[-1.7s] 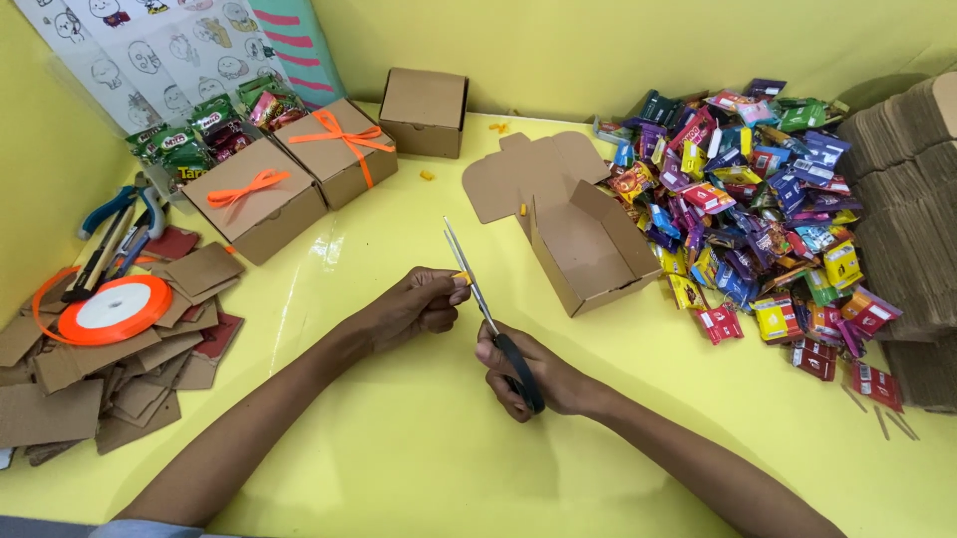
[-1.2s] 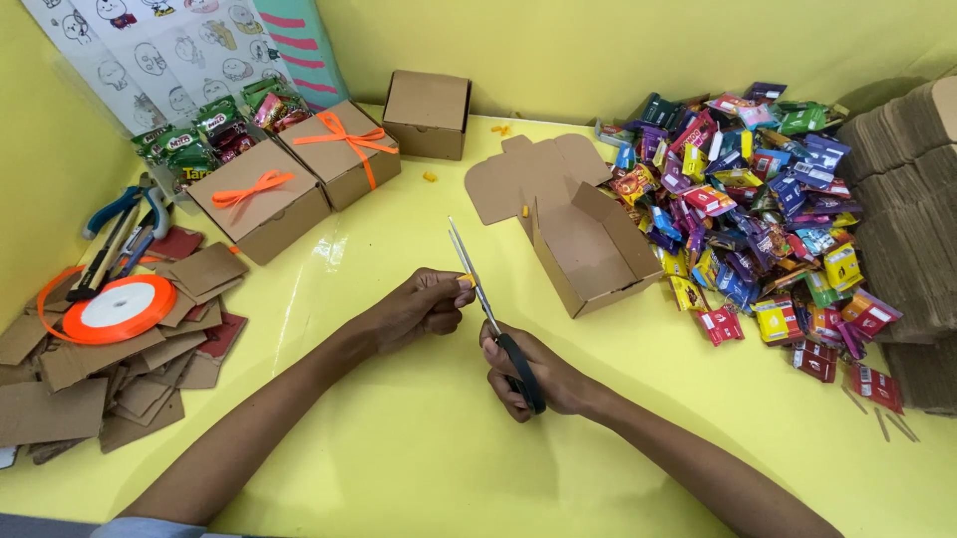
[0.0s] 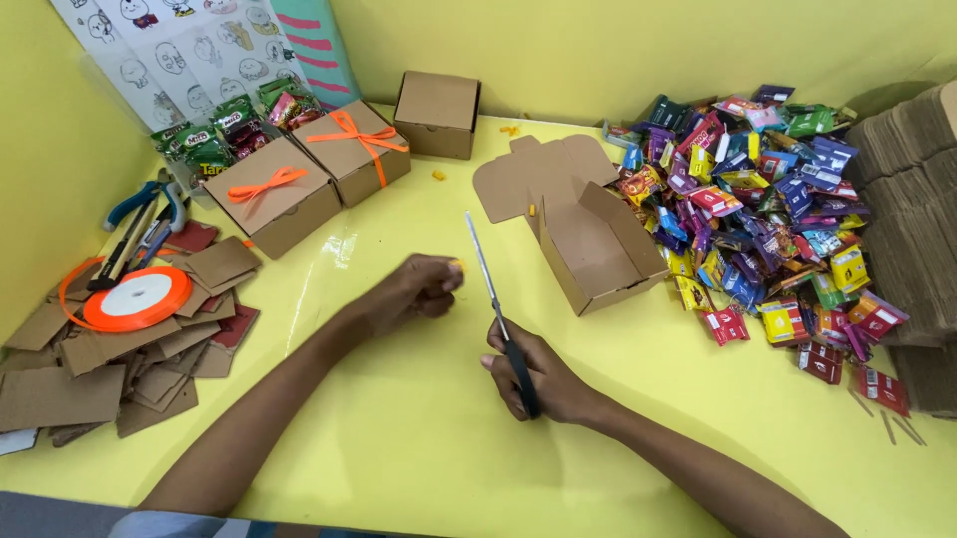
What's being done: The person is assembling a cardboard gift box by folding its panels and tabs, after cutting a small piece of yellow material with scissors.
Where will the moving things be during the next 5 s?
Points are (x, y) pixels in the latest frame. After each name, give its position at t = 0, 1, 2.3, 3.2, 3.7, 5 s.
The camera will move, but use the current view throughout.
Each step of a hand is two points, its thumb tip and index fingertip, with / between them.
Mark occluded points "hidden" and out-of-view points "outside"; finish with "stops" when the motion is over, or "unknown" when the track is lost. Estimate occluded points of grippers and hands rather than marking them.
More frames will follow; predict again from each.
short yellow stick: (455, 266) (416, 232) (435, 281) (443, 286) (454, 284) (458, 293)
left hand: (459, 269)/(452, 287) (414, 233)/(417, 253) (457, 278)/(453, 307) (465, 283)/(452, 311) (467, 283)/(454, 307) (470, 295)/(461, 318)
right hand: (483, 362)/(495, 357) (486, 369)/(497, 368) (473, 359)/(483, 381) (477, 357)/(486, 373) (483, 367)/(493, 365) (486, 373)/(494, 369)

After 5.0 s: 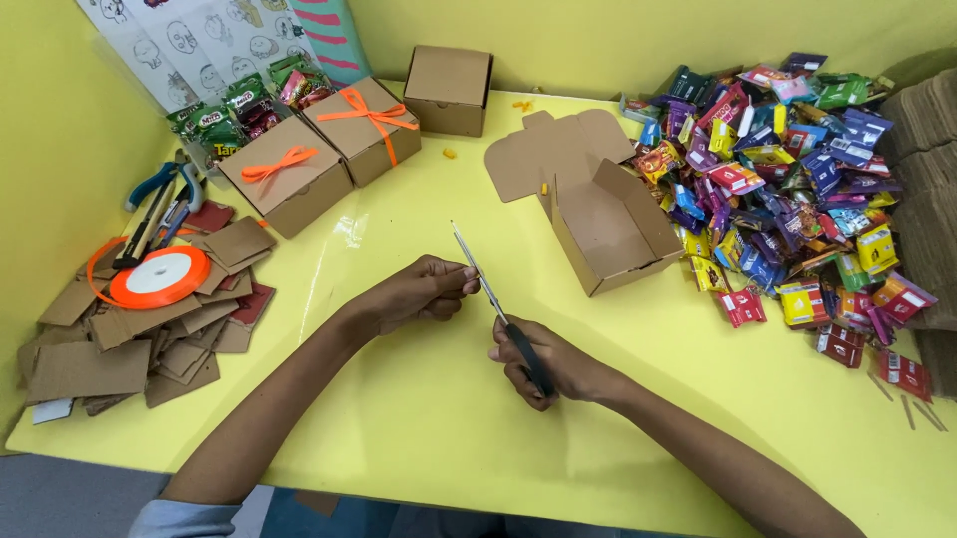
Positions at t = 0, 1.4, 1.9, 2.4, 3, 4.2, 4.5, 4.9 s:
black-handled scissors: (502, 317) (503, 312) (504, 312) (494, 317) (460, 269) (364, 254) (346, 254) (341, 255)
short yellow stick: (464, 271) (462, 273) (459, 277) (442, 265) (344, 192) (330, 240) stops
left hand: (476, 273)/(467, 296) (484, 273)/(472, 296) (485, 277)/(461, 298) (460, 267)/(450, 290) (340, 176)/(357, 203) (310, 239)/(315, 245) (293, 231)/(300, 243) (324, 243)/(306, 236)
right hand: (491, 350)/(499, 347) (493, 349)/(501, 343) (487, 343)/(501, 346) (478, 354)/(492, 353) (457, 309)/(481, 274) (328, 302)/(337, 285) (317, 331)/(327, 287) (317, 320)/(309, 306)

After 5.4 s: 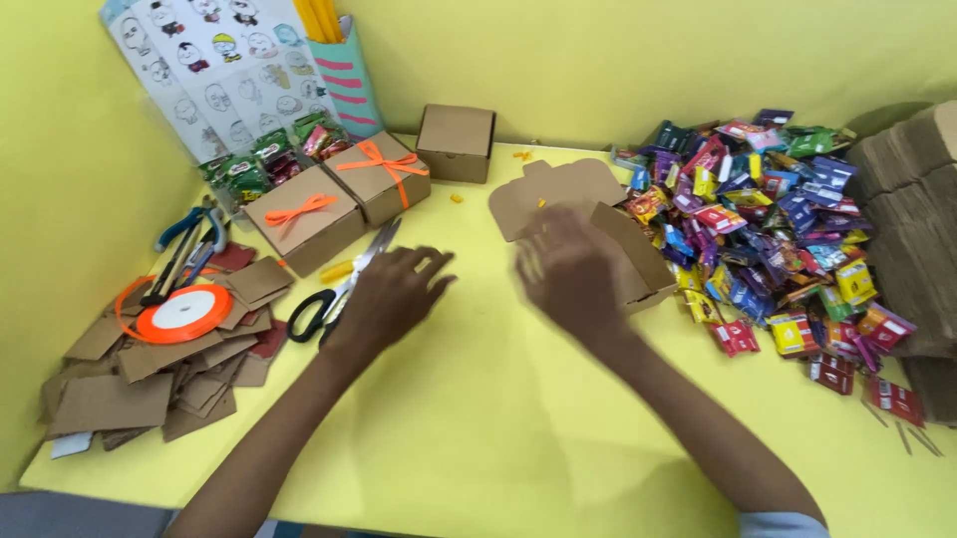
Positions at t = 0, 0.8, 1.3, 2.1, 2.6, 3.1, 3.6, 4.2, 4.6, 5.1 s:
open cardboard gift box: (603, 244) (581, 276) (573, 287) stops
tiny yellow snippet: (541, 203) (541, 203) (541, 231) (570, 233) (569, 247) (568, 244) (570, 244) (573, 246) (572, 245) (548, 238)
left hand: (444, 279)/(449, 259) (503, 225)/(515, 199) (538, 236)/(538, 228) (565, 236)/(559, 230) (568, 249)/(567, 239) (564, 249)/(560, 240) (559, 240)/(560, 232) (566, 249)/(562, 241) (567, 248)/(564, 237) (557, 244)/(550, 231)
right hand: (518, 239)/(530, 240) (628, 294)/(620, 260) (605, 262)/(624, 267) (573, 250)/(577, 222) (571, 245)/(572, 258) (574, 245)/(573, 256) (569, 253)/(573, 263) (571, 251)/(570, 260) stops

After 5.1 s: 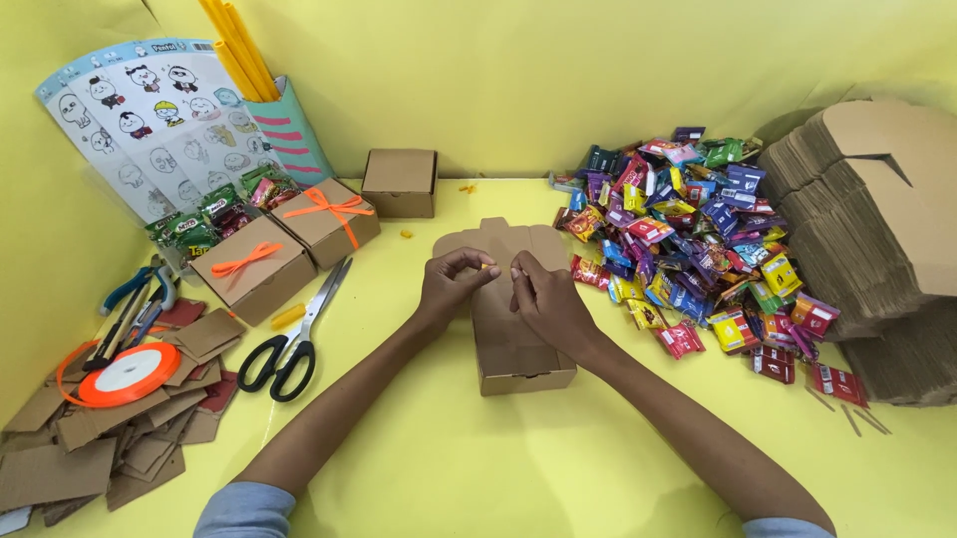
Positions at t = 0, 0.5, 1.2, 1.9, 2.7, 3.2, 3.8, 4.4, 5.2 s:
tiny yellow snippet: (487, 267) (498, 266) (502, 270) (509, 277) (508, 274) (507, 275) (506, 277) (508, 269) (508, 264)
right hand: (515, 273)/(511, 284) (519, 270)/(514, 280) (509, 275)/(507, 277) (519, 280)/(520, 282) (522, 275)/(520, 276) (519, 277)/(519, 279) (522, 279)/(525, 285) (527, 268)/(514, 262) (537, 263)/(523, 252)

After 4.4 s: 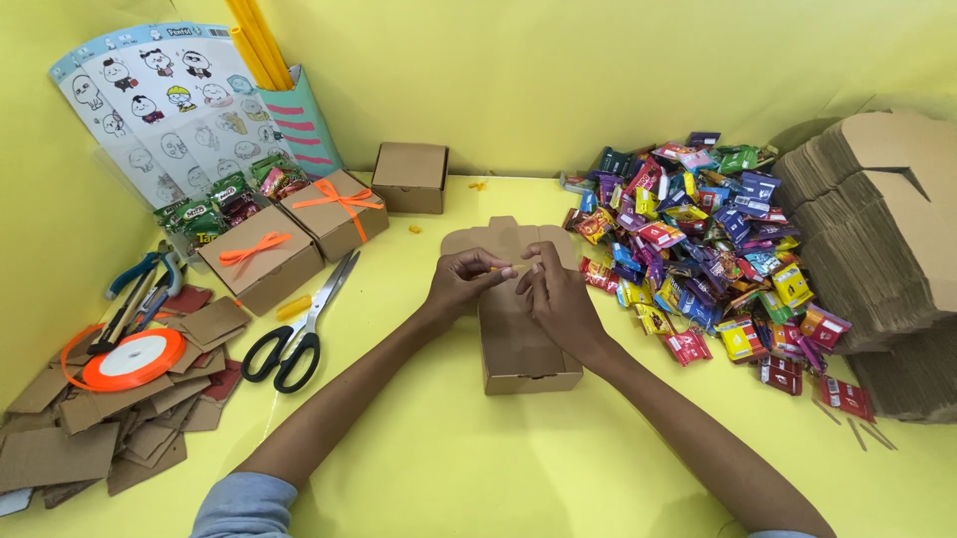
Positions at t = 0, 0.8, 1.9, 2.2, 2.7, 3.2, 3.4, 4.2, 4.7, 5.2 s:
left hand: (510, 275)/(507, 263) (505, 267)/(497, 262) (508, 269)/(505, 259) (507, 271)/(502, 260) (511, 273)/(506, 261) (513, 277)/(505, 267) (513, 278)/(509, 261) (521, 298)/(524, 278) (514, 289)/(516, 285) (509, 273)/(516, 276)
right hand: (537, 268)/(524, 261) (547, 263)/(533, 251) (534, 267)/(529, 270) (537, 265)/(531, 260) (515, 278)/(504, 260) (513, 278)/(502, 270) (517, 276)/(509, 274) (509, 275)/(514, 276) (514, 271)/(504, 271) (516, 274)/(508, 271)

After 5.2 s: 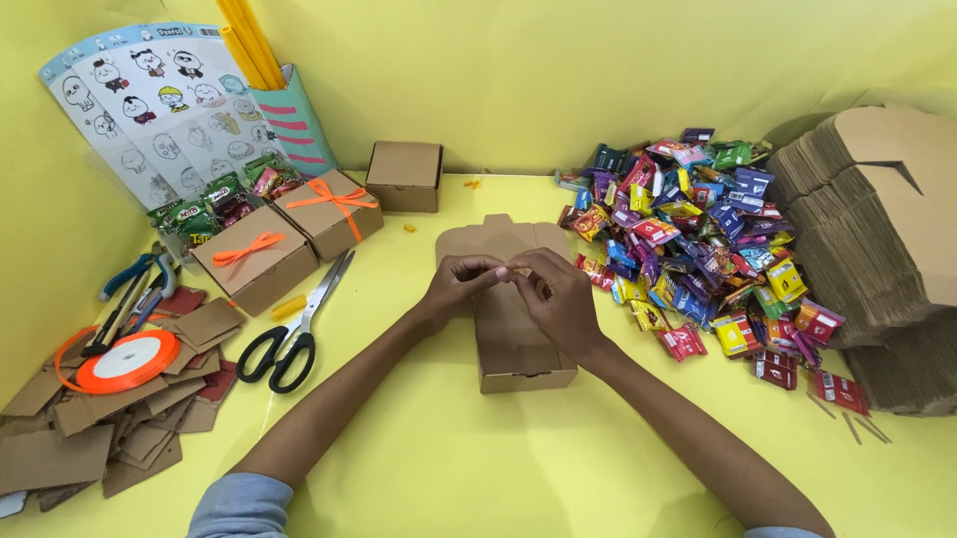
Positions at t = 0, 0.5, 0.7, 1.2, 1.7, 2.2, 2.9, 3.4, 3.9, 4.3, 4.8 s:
tiny yellow snippet: (519, 271) (507, 282) (503, 279) (494, 283) (492, 290) (507, 270) (497, 270) (497, 267) (496, 271) (502, 271) (509, 273)
left hand: (508, 271)/(514, 273) (522, 296)/(518, 285) (519, 298)/(518, 288) (516, 294)/(521, 272) (515, 301)/(517, 292) (497, 270)/(497, 272) (487, 267)/(484, 271) (480, 262)/(477, 270) (469, 248)/(467, 249) (500, 260)/(508, 244) (511, 283)/(511, 279)
right hand: (514, 272)/(506, 269) (510, 274)/(501, 272) (506, 274)/(502, 272) (500, 284)/(505, 278) (496, 289)/(504, 284) (509, 272)/(511, 267) stops

